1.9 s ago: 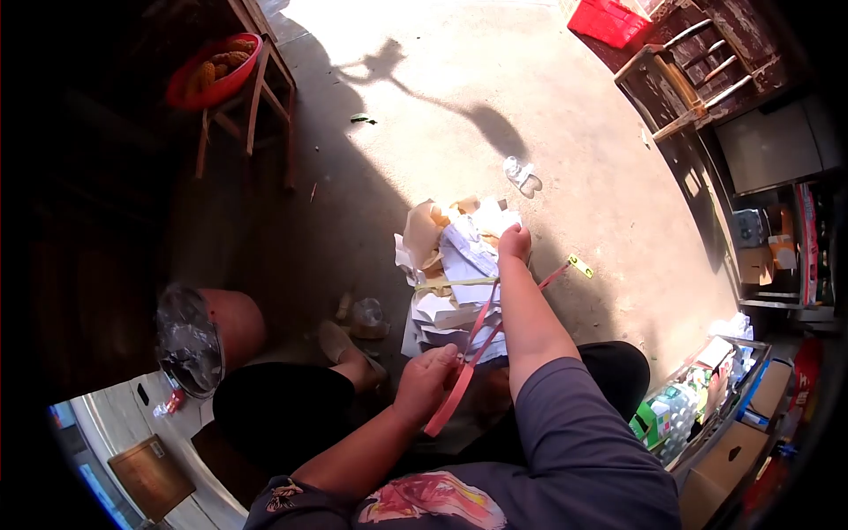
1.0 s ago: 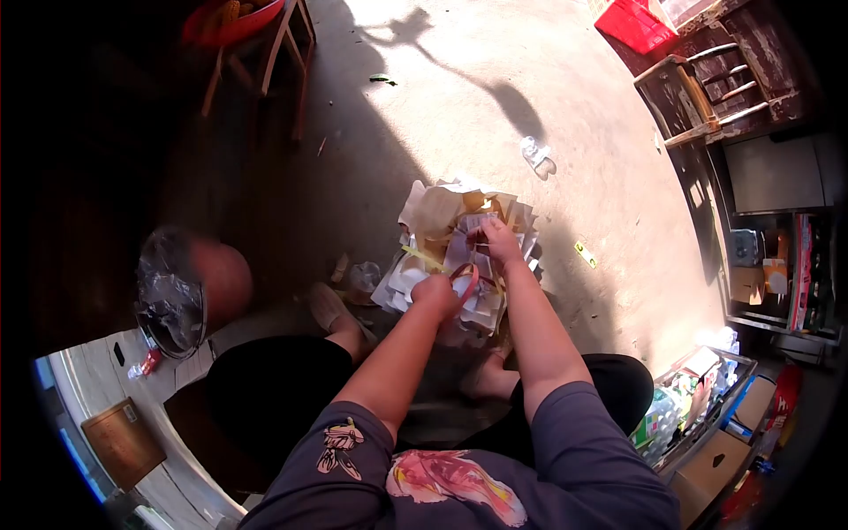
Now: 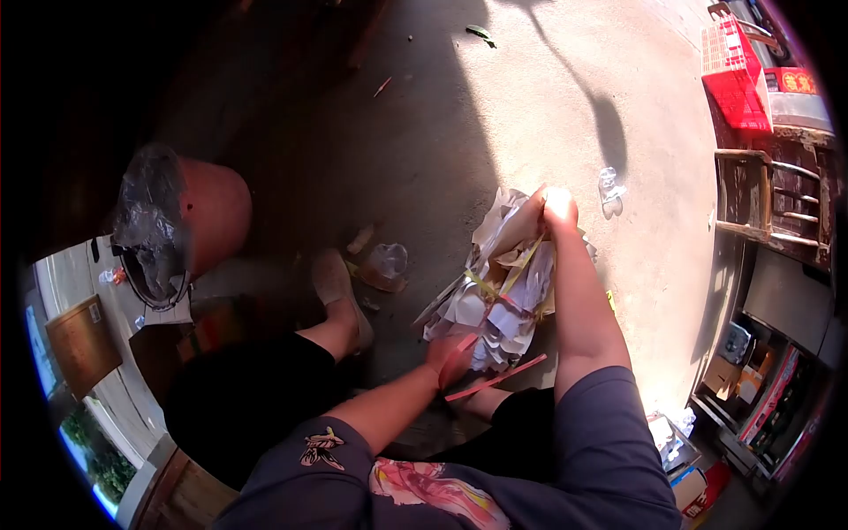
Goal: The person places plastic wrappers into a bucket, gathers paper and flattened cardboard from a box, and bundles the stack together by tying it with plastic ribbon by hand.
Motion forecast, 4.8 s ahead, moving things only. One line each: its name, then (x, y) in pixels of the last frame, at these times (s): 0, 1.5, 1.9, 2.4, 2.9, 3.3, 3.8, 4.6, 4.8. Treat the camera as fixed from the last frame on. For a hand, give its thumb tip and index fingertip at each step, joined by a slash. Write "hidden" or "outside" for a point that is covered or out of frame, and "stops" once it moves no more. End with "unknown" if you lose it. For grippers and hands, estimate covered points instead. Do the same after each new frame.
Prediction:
bundle of paper and flattened cardboard: (501, 280) (521, 257) (467, 256) (476, 269) (469, 257) stops
pink and yellow plastic ribbon: (461, 352) (407, 251) (403, 264) (502, 344) (498, 363) (520, 347) (530, 348) (508, 243) (388, 282)
left hand: (470, 338)/(468, 342) (446, 248)/(440, 266) (420, 277)/(403, 272) (500, 327)/(489, 312) (503, 361)/(504, 331) outside unknown
right hand: (547, 196)/(545, 200) (652, 258)/(642, 257) (536, 327)/(537, 320) (568, 352)/(571, 342) (536, 359)/(530, 355) (543, 339)/(528, 339) (546, 349)/(531, 348) (607, 337)/(603, 341) (630, 329)/(627, 334)

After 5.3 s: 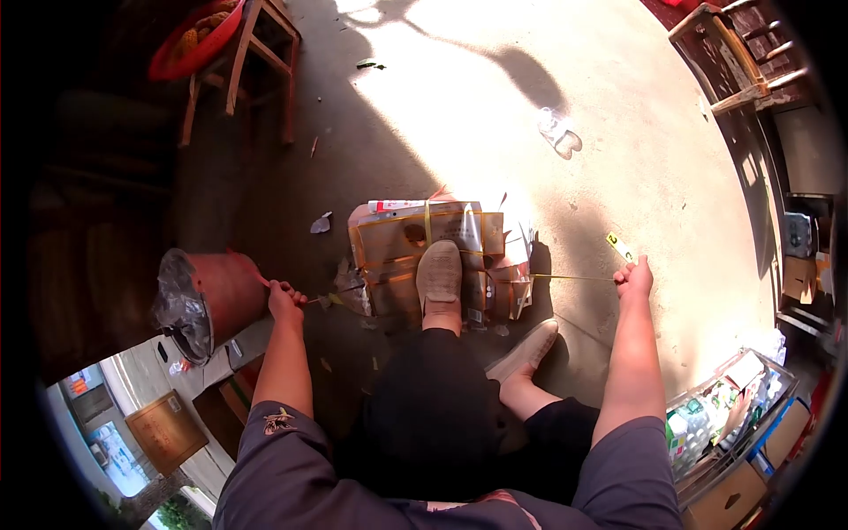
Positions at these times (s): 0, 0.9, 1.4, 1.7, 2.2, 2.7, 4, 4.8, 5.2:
pink and yellow plastic ribbon: (384, 280) (492, 260) (486, 264) (485, 263) (486, 260) (484, 253) (446, 259) (433, 247) (435, 210)
left hand: (270, 278)/(284, 286) (482, 250)/(482, 254) (479, 261)/(480, 256) (480, 260)/(484, 252) (469, 266)/(481, 258) (451, 245)/(439, 251) (408, 213)/(416, 228) (427, 242)/(430, 242) (374, 215)/(379, 215)
right hand: (643, 250)/(633, 255) (504, 253)/(515, 254) (499, 261)/(494, 262) (507, 240)/(488, 243) (492, 244)/(494, 254) (536, 231)/(533, 237) (480, 266)/(484, 265) (458, 247)/(460, 244) (479, 215)/(478, 206)

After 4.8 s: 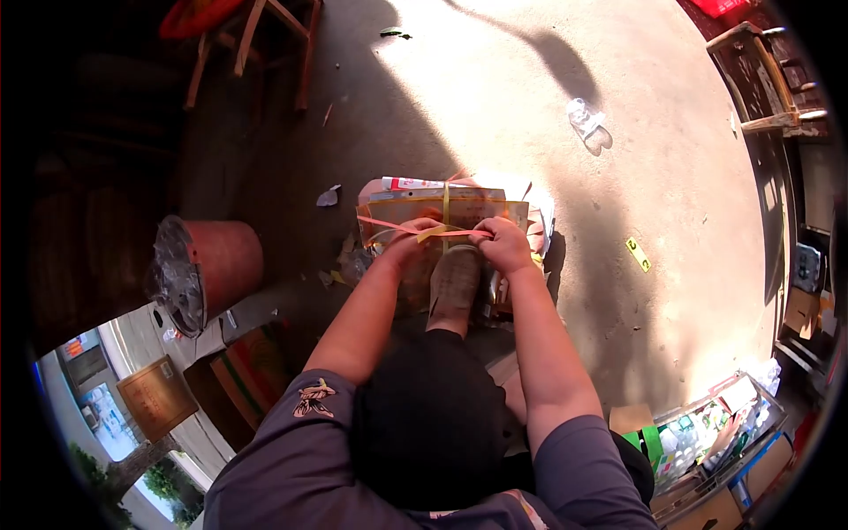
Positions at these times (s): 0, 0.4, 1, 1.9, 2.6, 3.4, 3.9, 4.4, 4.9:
pink and yellow plastic ribbon: (448, 233) (455, 195) (444, 214) (445, 228) (446, 221) (524, 251) (538, 253) (537, 269) (522, 253)
left hand: (442, 228)/(445, 228) (387, 193)/(393, 194) (430, 224)/(428, 224) (441, 237)/(435, 231) (424, 241)/(431, 228) (515, 255)/(515, 255) (547, 261)/(543, 272) (539, 267)/(546, 261) (494, 255)/(481, 254)
right hand: (475, 236)/(477, 233) (503, 205)/(502, 195) (446, 229)/(450, 226) (450, 240)/(448, 231) (456, 245)/(458, 240) (561, 307)/(564, 303) (564, 246)/(557, 254) (536, 270)/(531, 276) (598, 251)/(588, 249)

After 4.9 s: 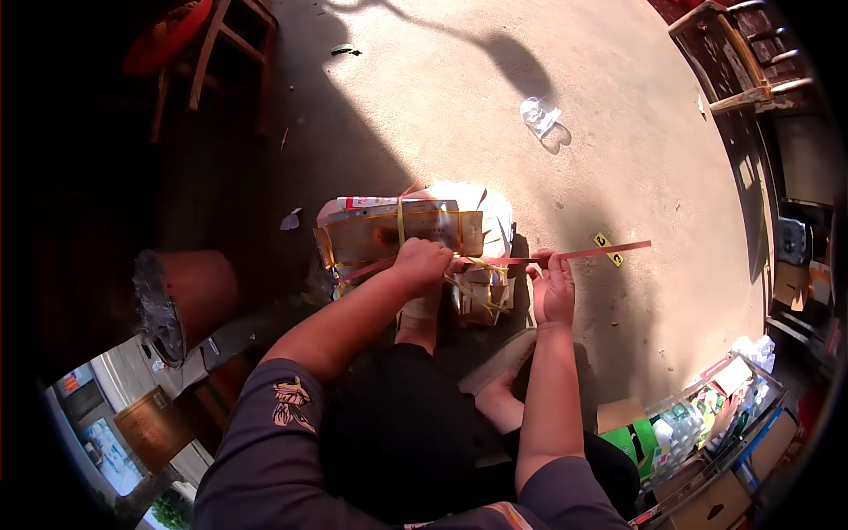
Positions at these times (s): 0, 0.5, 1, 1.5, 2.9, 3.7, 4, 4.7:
pink and yellow plastic ribbon: (480, 262) (466, 260) (472, 265) (500, 245) (496, 252) (487, 263) (490, 260) (489, 254)
left hand: (452, 267)/(440, 266) (453, 248)/(460, 253) (452, 244)/(446, 255) (505, 242)/(498, 258) (493, 251)/(493, 258) (486, 267)/(488, 261) (489, 266)/(490, 260) (485, 249)/(480, 248)
right hand: (559, 253)/(547, 252) (510, 241)/(510, 250) (541, 220)/(533, 239) (472, 255)/(473, 263) (503, 257)/(509, 251) (494, 276)/(497, 277) (487, 267)/(491, 257) (499, 255)/(497, 250)

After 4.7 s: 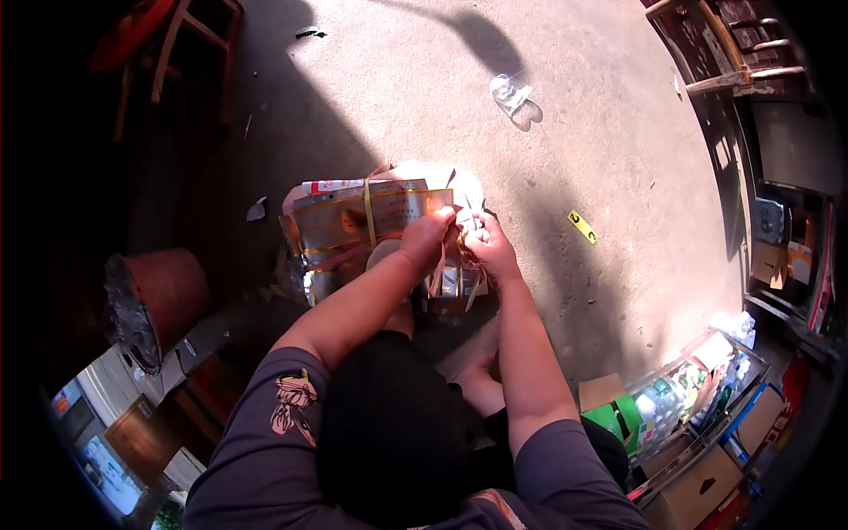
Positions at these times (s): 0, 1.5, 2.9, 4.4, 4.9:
left hand: (456, 229)/(451, 229) (447, 227)/(454, 239) (414, 228)/(403, 256) (432, 262)/(428, 262) (431, 268)/(431, 265)
right hand: (471, 235)/(468, 230) (483, 210)/(479, 216) (477, 185)/(476, 197) (453, 244)/(464, 237) (467, 241)/(468, 241)

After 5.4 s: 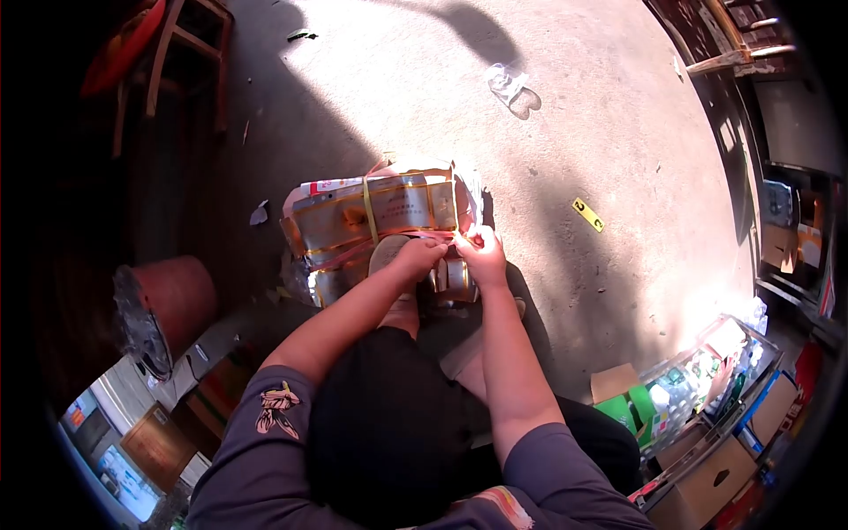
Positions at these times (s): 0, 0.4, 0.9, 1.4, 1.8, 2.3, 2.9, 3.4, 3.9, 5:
bundle of paper and flattened cardboard: (384, 236) (384, 236) (384, 236) (384, 236) (384, 236) (384, 236) (387, 245) (383, 230) (340, 236) (381, 267)
pink and yellow plastic ribbon: (450, 238) (449, 239) (451, 239) (443, 238) (433, 242) (422, 256) (422, 256) (434, 252) hidden (389, 264)
left hand: (445, 246)/(445, 259) (444, 252)/(441, 257) (449, 270)/(453, 262) (427, 234)/(434, 241) (338, 238)/(346, 237) unknown
right hand: (457, 240)/(468, 236) (455, 238)/(466, 236) (462, 228)/(467, 228) (461, 226)/(467, 229) (512, 242)/(509, 245) outside (347, 405)/(362, 374) (458, 415)/(470, 378) (446, 416)/(455, 388) (408, 457)/(407, 438)

